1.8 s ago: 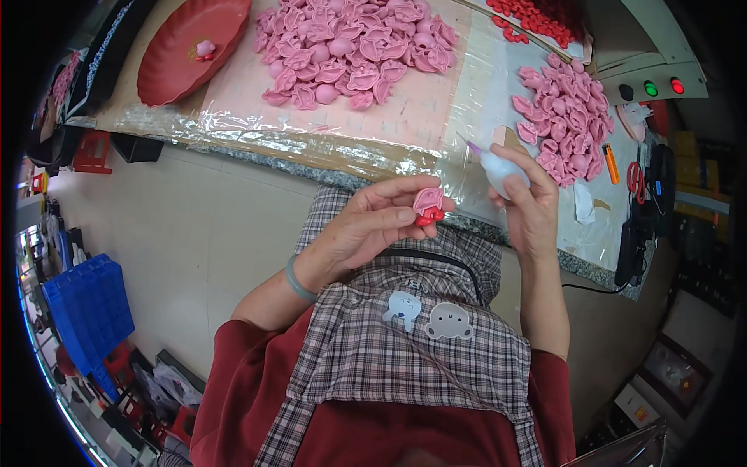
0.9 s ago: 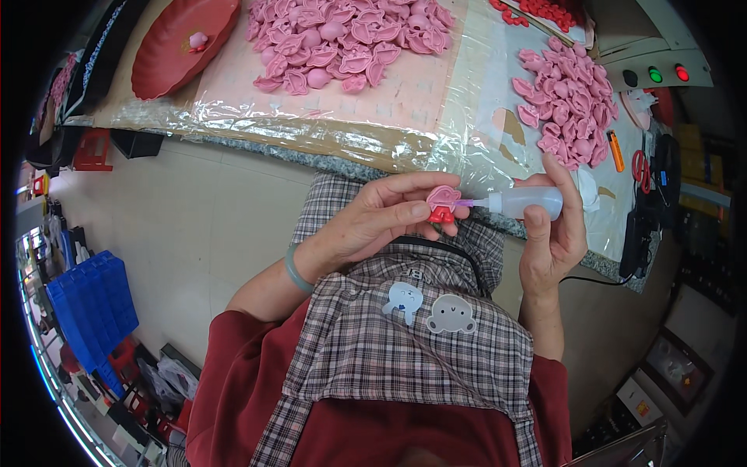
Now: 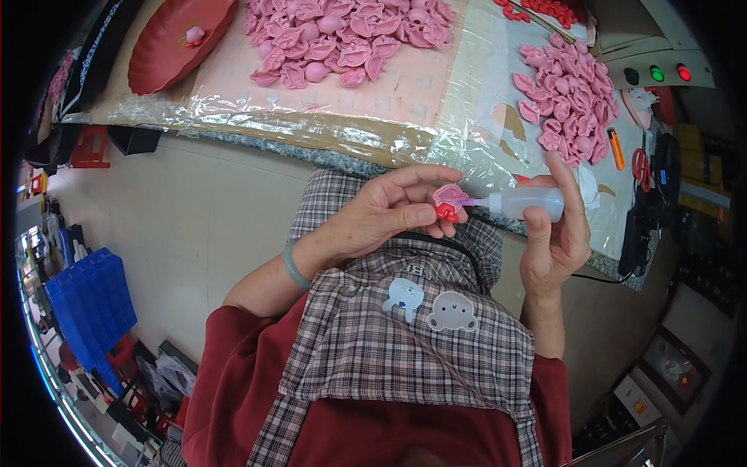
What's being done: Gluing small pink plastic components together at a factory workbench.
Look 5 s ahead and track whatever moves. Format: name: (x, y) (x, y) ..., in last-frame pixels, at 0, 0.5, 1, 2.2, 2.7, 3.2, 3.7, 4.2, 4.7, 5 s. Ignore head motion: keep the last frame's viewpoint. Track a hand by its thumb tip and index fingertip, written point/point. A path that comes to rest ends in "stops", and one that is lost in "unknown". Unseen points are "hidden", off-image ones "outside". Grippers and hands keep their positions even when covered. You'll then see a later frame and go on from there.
translucent glue bottle with purple nozzle: (525, 204) (523, 204) (521, 203) (516, 211) (509, 215) (514, 212) (519, 212) stops
right hand: (531, 204)/(551, 152) (526, 205)/(549, 154) (522, 205)/(546, 153) (506, 214)/(538, 167) (500, 219)/(531, 172) (510, 219)/(540, 167) (515, 217)/(541, 167) (510, 212)/(540, 168) (516, 216)/(543, 169) (512, 216)/(546, 172)

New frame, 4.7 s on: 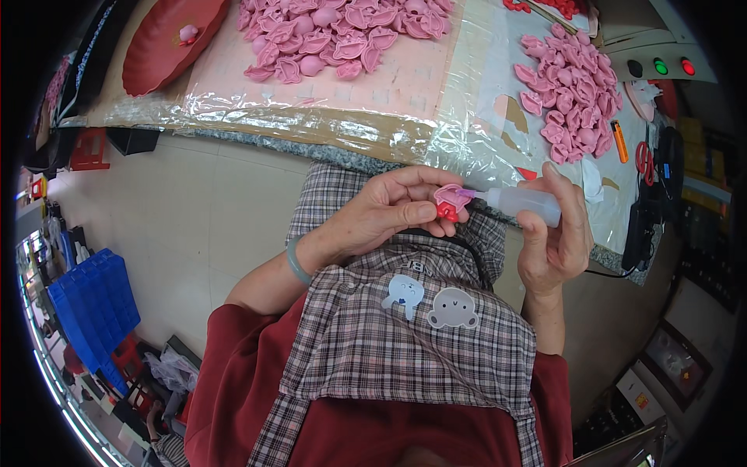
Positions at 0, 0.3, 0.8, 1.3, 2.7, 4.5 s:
pink toy half with red feet: (449, 202) (449, 203) (444, 196) (443, 192) (440, 183) (440, 181)
left hand: (436, 205)/(461, 180) (434, 205)/(459, 180) (433, 203)/(453, 175) (431, 202)/(448, 169) (428, 192)/(446, 156) (424, 186)/(446, 158)
right hand: (519, 212)/(547, 162) (515, 211)/(550, 166) (508, 221)/(546, 180) (510, 220)/(548, 181) (523, 219)/(556, 178) (519, 219)/(551, 174)

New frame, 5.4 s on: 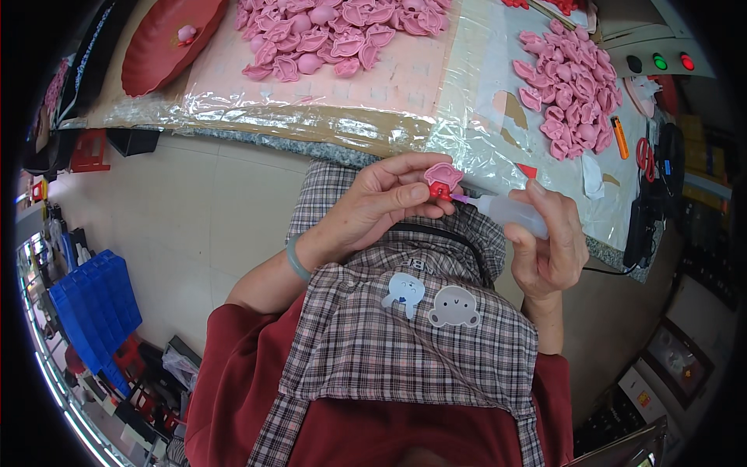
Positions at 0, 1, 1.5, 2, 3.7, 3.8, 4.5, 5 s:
translucent glue bottle with purple nozzle: (511, 214) (429, 83) (417, 83) stops
pink toy half with red feet: (441, 181) (450, 214) (448, 210) (454, 212) (456, 207) (455, 208) (468, 212) (464, 217)
pink plastic half shell: hidden hidden (564, 138) (552, 170) (548, 176) (548, 177) (488, 212) (479, 213)
left hand: (426, 183)/(446, 157) (437, 219)/(462, 193) (434, 211)/(455, 188) (440, 213)/(461, 190) (444, 211)/(464, 186) (444, 211)/(463, 186) (458, 212)/(469, 188) (458, 219)/(470, 196)
right hand: (499, 226)/(533, 179) (421, 101)/(421, 70) (557, 145)/(563, 128) (549, 173)/(559, 163) (551, 183)/(554, 165) (552, 183)/(555, 165) (492, 223)/(495, 198) (481, 224)/(485, 205)

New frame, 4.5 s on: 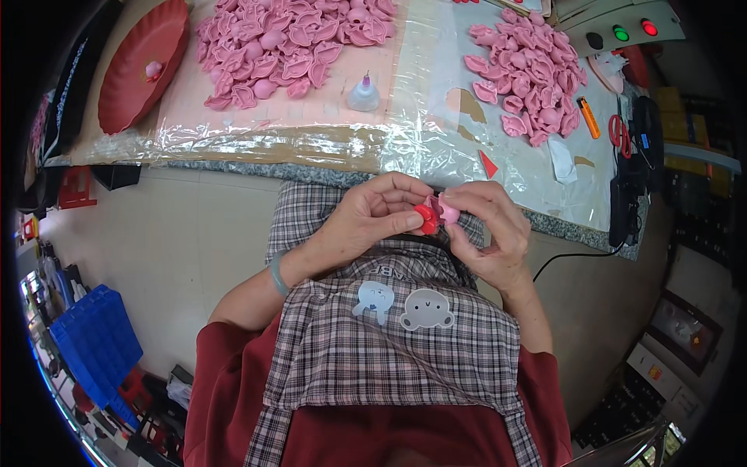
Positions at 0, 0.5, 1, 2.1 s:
pink plastic half shell: (449, 212) (440, 214) (435, 214) (435, 197)
right hand: (456, 222)/(453, 197) (445, 225)/(444, 206) (442, 226)/(441, 208) (417, 221)/(429, 181)

